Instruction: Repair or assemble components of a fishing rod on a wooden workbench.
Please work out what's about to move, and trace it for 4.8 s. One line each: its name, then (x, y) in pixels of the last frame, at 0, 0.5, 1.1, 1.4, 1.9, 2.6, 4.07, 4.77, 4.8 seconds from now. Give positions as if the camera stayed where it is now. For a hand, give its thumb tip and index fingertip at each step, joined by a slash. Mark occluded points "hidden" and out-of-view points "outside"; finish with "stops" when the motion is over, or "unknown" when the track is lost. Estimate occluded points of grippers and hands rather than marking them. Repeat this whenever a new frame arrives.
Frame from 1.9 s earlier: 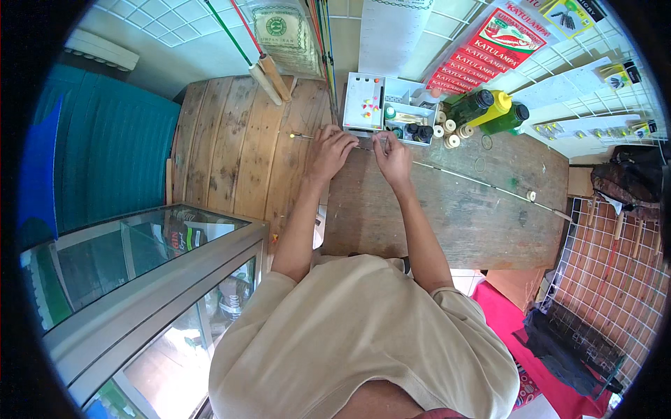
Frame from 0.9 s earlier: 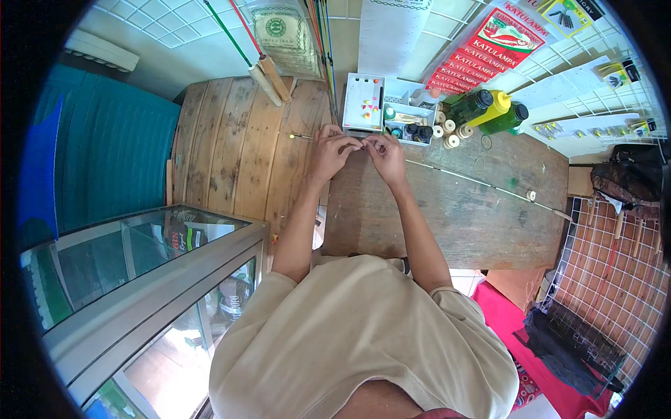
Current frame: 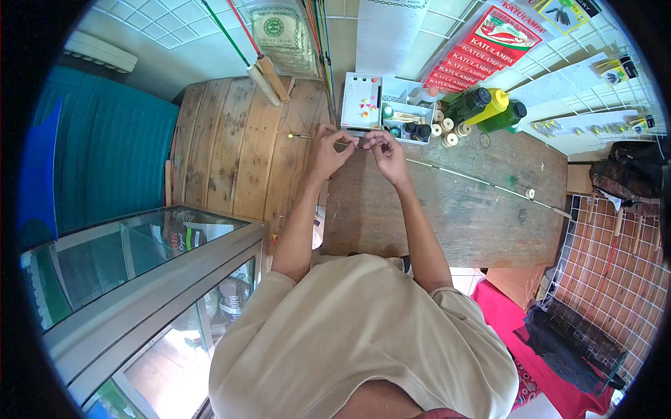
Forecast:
left hand: (353, 146)/(353, 138) (353, 143)/(353, 139) (355, 142)/(357, 134) (356, 142)/(356, 137) (357, 143)/(354, 138) (358, 143)/(356, 137) (368, 149)/(364, 142) stops
right hand: (368, 142)/(366, 138) (363, 149)/(364, 144) (370, 144)/(370, 140) (370, 142)/(371, 138) (371, 142)/(372, 138) (372, 141)/(368, 133) (414, 147)/(414, 145) (372, 151)/(371, 143) (373, 151)/(372, 144)

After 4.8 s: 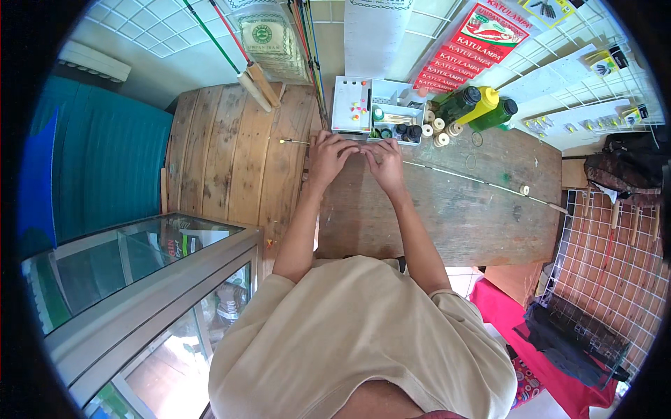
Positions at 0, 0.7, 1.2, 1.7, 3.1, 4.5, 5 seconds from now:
thin fishing rod with wooden handle: (428, 167) (426, 166) (425, 168) (425, 167) (426, 165) (365, 163) (369, 167)
left hand: (354, 151)/(353, 145) (349, 153)/(348, 151) (347, 155)/(347, 151) (349, 154)/(349, 144) (361, 157)/(361, 145) (346, 162)/(346, 157) (345, 164)/(346, 159)
right hand: (363, 154)/(363, 147) (373, 152)/(372, 150) (374, 150)/(374, 148) (374, 151)/(374, 146) (385, 159)/(383, 152) (381, 168)/(380, 163) (394, 175)/(391, 167)

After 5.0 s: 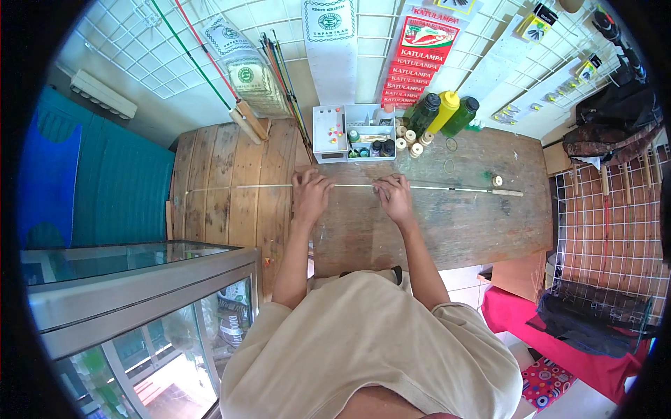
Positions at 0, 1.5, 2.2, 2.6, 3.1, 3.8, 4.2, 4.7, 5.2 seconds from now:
thin fishing rod with wooden handle: (354, 185) (377, 189) (391, 188) (386, 188) (389, 186) (393, 188) (390, 190) (396, 181) (401, 173)
left hand: (331, 186)/(332, 181) (441, 194)/(442, 187) (466, 193)/(467, 182) (462, 195)/(464, 181) (459, 193)/(460, 183) (469, 197)/(473, 182) stops
right hand: (378, 191)/(374, 184) (457, 200)/(458, 187) (483, 186)/(486, 171) (481, 186)/(484, 174) (484, 186)/(486, 174) (483, 183)/(484, 177) (484, 182)/(483, 175) (486, 185)/(485, 172) (484, 186)/(480, 176)

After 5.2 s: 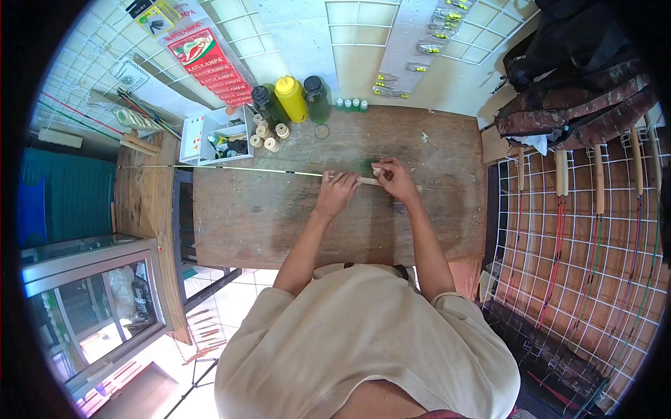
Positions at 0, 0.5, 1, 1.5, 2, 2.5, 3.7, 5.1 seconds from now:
thin fishing rod with wooden handle: (262, 170) (256, 182) (257, 173) (258, 175) (260, 176) (261, 176) (262, 186) (259, 184)
right hand: (378, 176)/(373, 164) (381, 175)/(369, 162) (376, 177)/(369, 167) (376, 179)/(370, 166) (378, 185)/(374, 173) (382, 186)/(377, 173) (378, 186)/(374, 164) (369, 187)/(366, 169)

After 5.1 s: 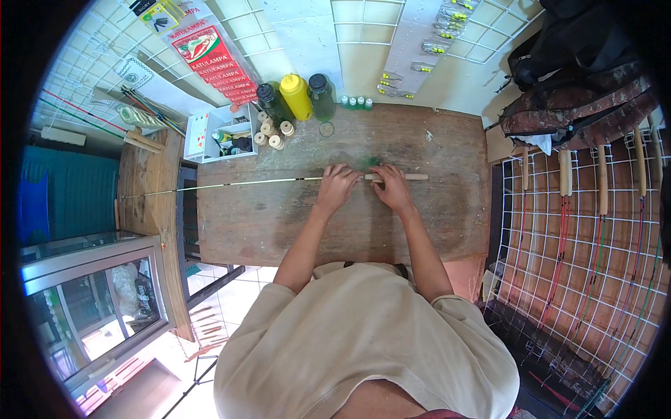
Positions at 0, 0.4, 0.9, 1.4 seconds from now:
left hand: (357, 182)/(359, 174) (342, 173)/(342, 166) (319, 156)/(318, 151) (321, 157)/(319, 154)
right hand: (374, 185)/(371, 167) (359, 180)/(360, 166) (343, 161)/(340, 151) (335, 163)/(333, 152)

